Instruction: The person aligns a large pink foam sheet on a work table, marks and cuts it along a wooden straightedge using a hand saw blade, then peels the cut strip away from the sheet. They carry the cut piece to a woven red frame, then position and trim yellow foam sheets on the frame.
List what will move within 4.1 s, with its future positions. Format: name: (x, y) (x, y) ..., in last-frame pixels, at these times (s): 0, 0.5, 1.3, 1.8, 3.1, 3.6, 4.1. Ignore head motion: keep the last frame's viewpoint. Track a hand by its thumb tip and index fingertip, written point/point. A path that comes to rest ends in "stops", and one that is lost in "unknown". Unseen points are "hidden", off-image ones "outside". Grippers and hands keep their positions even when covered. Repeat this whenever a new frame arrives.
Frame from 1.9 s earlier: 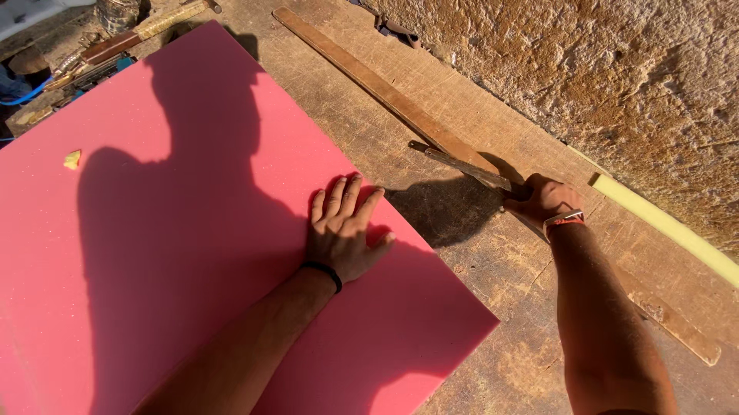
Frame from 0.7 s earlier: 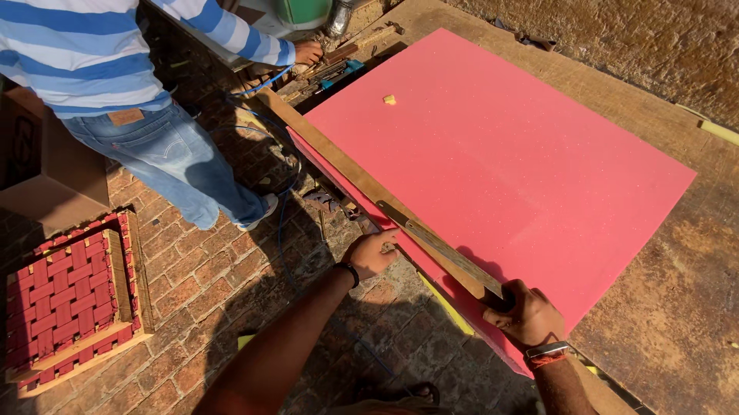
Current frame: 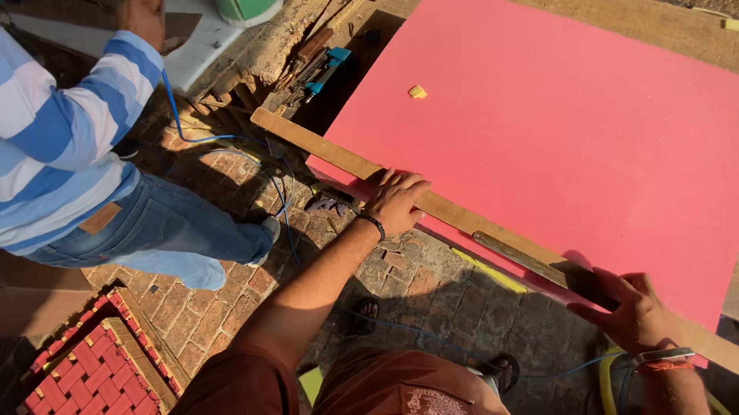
long wooden straightedge: (497, 236) (484, 237) (490, 238) (490, 238) (490, 248) (512, 262) (520, 264)
metal hand saw blade: (535, 264) (540, 252) (534, 245) (539, 242) outside outside outside
left hand: (421, 215)/(429, 182) (418, 219)/(432, 194) (407, 210)/(428, 192) (408, 210)/(431, 191) (457, 239)/(460, 209) (485, 257)/(483, 238) (476, 251)/(477, 229)
right hand: (577, 302)/(595, 264) (567, 297)/(589, 274) (566, 295)/(583, 268) (564, 296)/(584, 268) (692, 391)/(699, 390) (719, 380)/(703, 367) (709, 361)/(686, 359)

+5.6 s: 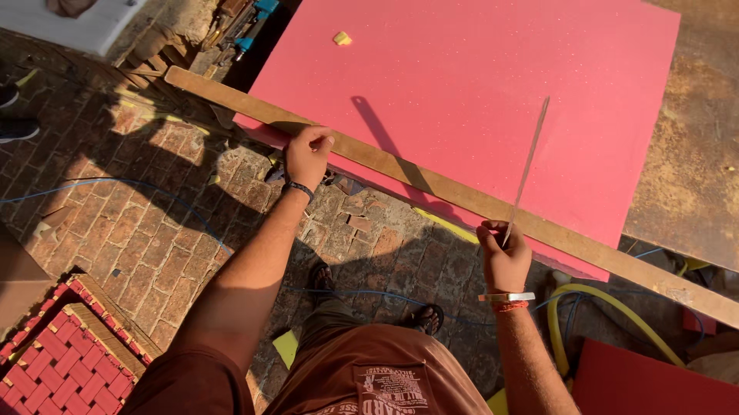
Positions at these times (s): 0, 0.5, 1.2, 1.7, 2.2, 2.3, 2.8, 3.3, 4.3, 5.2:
long wooden straightedge: (430, 182) (393, 168) (406, 174) (415, 179) (411, 178) (412, 178) (413, 177) (428, 187) (475, 206) (448, 187)
metal hand saw blade: (528, 171) (342, 100) (332, 149) (331, 161) hidden hidden hidden hidden hidden (586, 168)
left hand: (333, 134)/(328, 123) (264, 136)/(261, 123) (351, 137)/(349, 122) (358, 137)/(358, 131) (356, 130)/(354, 131) (350, 128)/(350, 129) (339, 134)/(337, 131) (408, 174)/(380, 166) (476, 197)/(416, 164) (477, 203)/(430, 170)
right hand: (483, 227)/(486, 225) (352, 173)/(355, 166) (347, 159)/(345, 155) (342, 172)/(330, 152) (357, 171)/(340, 159) (383, 179)/(358, 165) (474, 217)/(444, 198) (499, 232)/(469, 210) (631, 286)/(603, 269) (626, 238)/(629, 229)

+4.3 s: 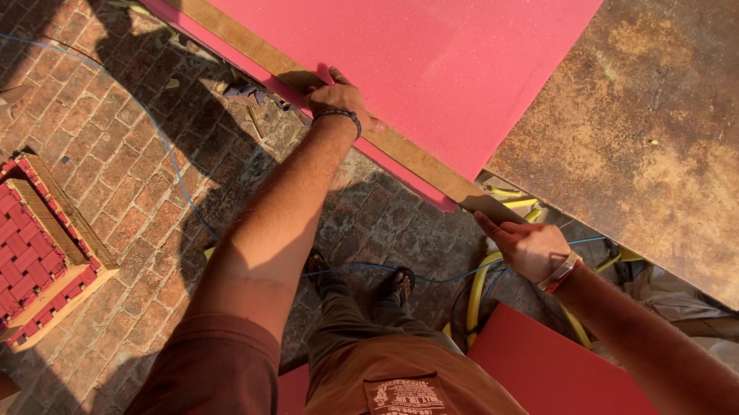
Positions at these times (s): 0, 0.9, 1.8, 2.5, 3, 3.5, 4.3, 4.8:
long wooden straightedge: (369, 128) (335, 97) outside outside stops
metal hand saw blade: hidden (495, 110) (568, 28) outside outside outside outside outside
left hand: (380, 123)/(325, 76) (377, 128)/(329, 80) (273, 165)/(260, 155) outside (170, 2)/(176, 7) (179, 5)/(182, 10) outside (170, 12)/(174, 20)
right hand: (504, 237)/(478, 214) (516, 191)/(523, 183) (577, 75)/(584, 81) (210, 1)/outside outside outside outside outside

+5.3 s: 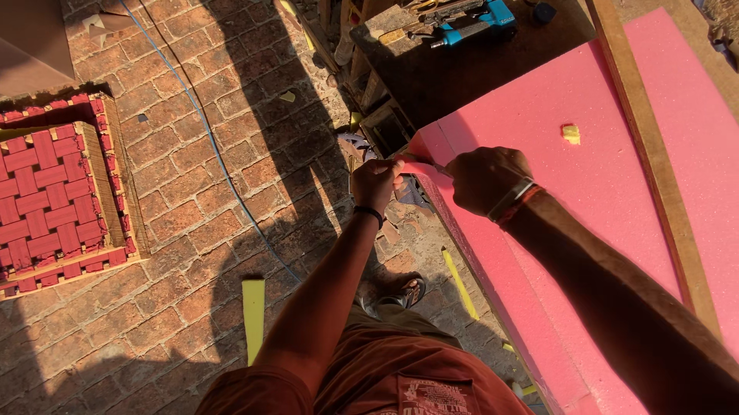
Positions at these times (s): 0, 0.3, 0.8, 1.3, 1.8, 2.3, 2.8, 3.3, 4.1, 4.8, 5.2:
metal hand saw blade: (439, 168) (448, 175) (442, 181) (473, 205) (483, 228) (492, 252) (463, 224) (491, 258) (504, 281) (520, 298) (520, 301)
pink foam strip: (485, 271) (486, 275) (485, 277) (490, 276) (493, 278) (489, 275) (484, 276) (488, 283) (491, 285) (483, 275) (485, 280)
left hand: (399, 161)/(398, 164) (395, 165)/(393, 167) (388, 168)/(387, 172) (382, 173)/(380, 175) (374, 173)/(375, 175) (378, 168)/(376, 167) (447, 196)/(432, 217) (438, 198)/(436, 207) (424, 208)/(426, 215) (412, 216)/(414, 228) (407, 221)/(411, 235)
right hand: (468, 180)/(457, 177) (484, 189)/(470, 191) (480, 192)/(474, 197) (501, 215)/(488, 216) (497, 234)/(482, 229) (516, 271)/(498, 261) (494, 247)/(486, 244) (506, 278)/(497, 259) (531, 307)/(519, 290) (545, 322)/(533, 312) (545, 319)/(539, 322)

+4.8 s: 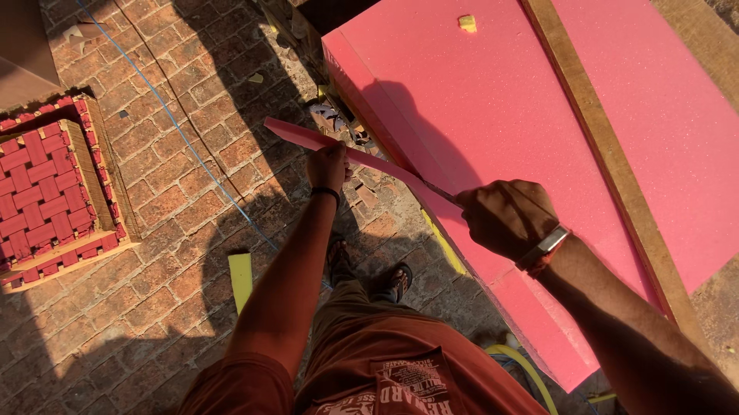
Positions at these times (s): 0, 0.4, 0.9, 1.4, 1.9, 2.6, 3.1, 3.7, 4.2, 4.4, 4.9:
metal hand saw blade: (440, 191) (446, 199) (448, 206) (451, 208) (432, 196) (451, 212) (475, 237) (479, 245) (483, 251) (488, 256) (499, 267)
pink foam strip: (423, 193) (423, 195) (420, 195) (418, 189) (418, 191) (425, 194) (418, 200) (409, 201) (406, 210) (402, 210) (401, 217)
left hand: (345, 140)/(349, 153) (337, 142)/(344, 157) (342, 145)/(346, 159) (363, 145)/(365, 170) (418, 179)/(417, 199) (424, 179)/(425, 191) (416, 191)/(418, 208) (408, 198)/(413, 205) (403, 203)/(408, 219) (401, 201)/(406, 216) (396, 206)/(403, 217)
right hand: (463, 209)/(455, 204) (469, 211)/(467, 218) (471, 218)/(471, 224) (469, 221)/(471, 213) (456, 209)/(449, 208) (473, 225)/(472, 225) (487, 249)/(481, 241) (484, 248)/(481, 243) (502, 260)/(505, 263) (495, 258)/(496, 260) (507, 266)/(508, 270)

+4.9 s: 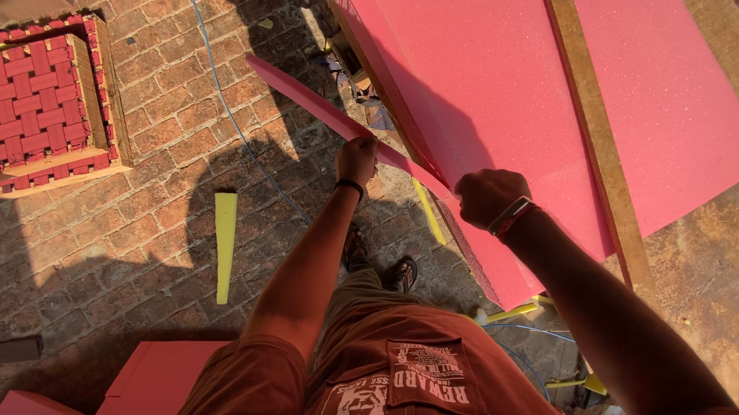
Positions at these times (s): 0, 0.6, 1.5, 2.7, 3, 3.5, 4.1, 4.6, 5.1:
metal hand saw blade: (463, 198) (475, 215) hidden hidden (510, 303) (525, 320) (538, 335) outside outside
pink foam strip: (379, 150) (374, 160) (386, 170) (382, 172) (384, 160) (382, 164) (363, 208) (367, 289) outside
left hand: (375, 137)/(381, 150) (363, 143)/(365, 160) (368, 141)/(369, 157) (359, 134)/(363, 147) (369, 127)/(374, 137) (368, 125)/(371, 132) (332, 190)/(338, 200) (358, 260)/(355, 278) outside
right hand: (471, 199)/(472, 205) (498, 226)/(493, 229) (500, 258)/(496, 256) (518, 308)/(511, 302) (538, 335)/(528, 325) (519, 337)/(518, 339) (545, 378)/(551, 372) outside outside

